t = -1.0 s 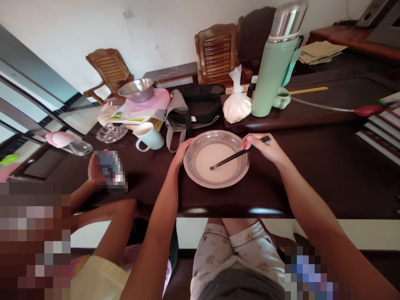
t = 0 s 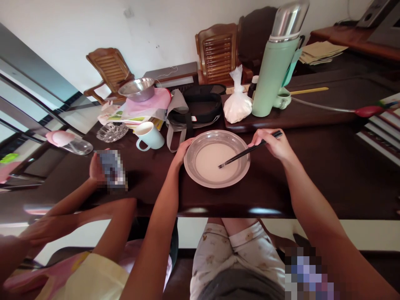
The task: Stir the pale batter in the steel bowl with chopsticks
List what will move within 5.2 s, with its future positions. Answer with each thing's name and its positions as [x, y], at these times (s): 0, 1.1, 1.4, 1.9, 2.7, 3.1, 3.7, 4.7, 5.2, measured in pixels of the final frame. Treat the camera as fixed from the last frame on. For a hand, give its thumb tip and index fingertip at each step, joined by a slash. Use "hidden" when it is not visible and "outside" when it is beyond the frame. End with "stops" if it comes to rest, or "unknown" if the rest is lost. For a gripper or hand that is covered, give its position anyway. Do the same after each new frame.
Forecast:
pair of black chopsticks: [251, 149] [251, 149] [247, 148] [247, 153] [241, 154] [239, 153] [251, 148] [243, 149] [252, 148]
right hand: [256, 133]/[254, 146] [257, 134]/[255, 145] [257, 135]/[253, 144] [253, 135]/[252, 147] [250, 137]/[249, 148] [250, 138]/[249, 147] [257, 133]/[254, 143] [254, 136]/[251, 144] [257, 135]/[254, 144]

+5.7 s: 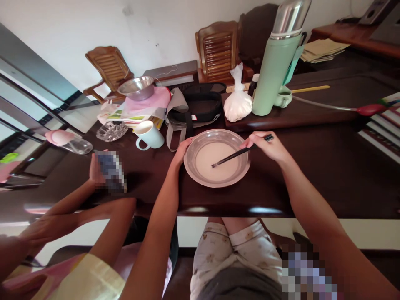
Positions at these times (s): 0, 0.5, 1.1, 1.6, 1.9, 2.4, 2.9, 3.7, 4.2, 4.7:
pair of black chopsticks: [242, 152] [241, 146] [251, 148] [239, 148] [247, 152] [240, 145] [253, 142] [252, 147] [240, 148] [246, 145]

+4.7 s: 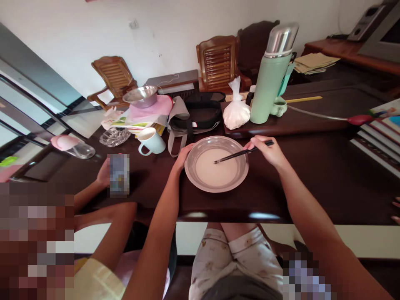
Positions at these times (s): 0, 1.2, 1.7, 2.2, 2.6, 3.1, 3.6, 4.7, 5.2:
pair of black chopsticks: [244, 152] [247, 154] [236, 157] [247, 152] [248, 153] [240, 158] [240, 154] [241, 153] [247, 156]

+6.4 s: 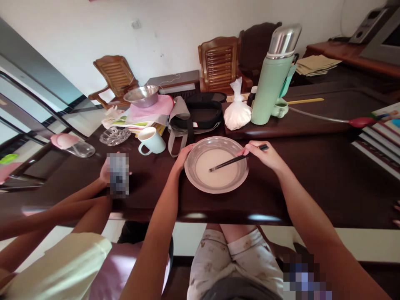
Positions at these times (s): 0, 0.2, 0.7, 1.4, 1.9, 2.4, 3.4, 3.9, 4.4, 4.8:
pair of black chopsticks: [239, 158] [249, 155] [240, 159] [241, 159] [242, 153] [251, 155] [256, 150] [254, 159] [244, 153] [243, 153]
left hand: [194, 146]/[200, 145] [194, 146]/[200, 145] [194, 146]/[200, 145] [195, 146]/[201, 146] [175, 151]/[186, 151] [188, 145]/[197, 146] [195, 145]/[201, 145] stops
right hand: [250, 144]/[248, 154] [253, 142]/[252, 152] [249, 145]/[248, 154] [249, 144]/[245, 153] [252, 143]/[247, 151] [255, 141]/[251, 152] [262, 137]/[257, 148] [261, 140]/[257, 152] [255, 143]/[250, 151] [253, 143]/[248, 151]

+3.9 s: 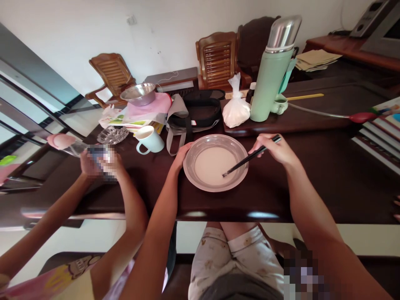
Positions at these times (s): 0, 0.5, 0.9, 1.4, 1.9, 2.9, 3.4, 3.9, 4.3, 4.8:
pair of black chopsticks: [252, 156] [242, 151] [241, 150] [253, 150] [243, 156] [248, 152] [239, 157] [242, 151] [246, 151] [239, 156]
right hand: [258, 136]/[255, 149] [252, 139]/[248, 149] [250, 140]/[246, 148] [255, 135]/[251, 147] [249, 141]/[245, 150] [251, 139]/[247, 149] [248, 142]/[244, 151] [250, 140]/[246, 149] [250, 139]/[246, 149] [248, 143]/[244, 151]

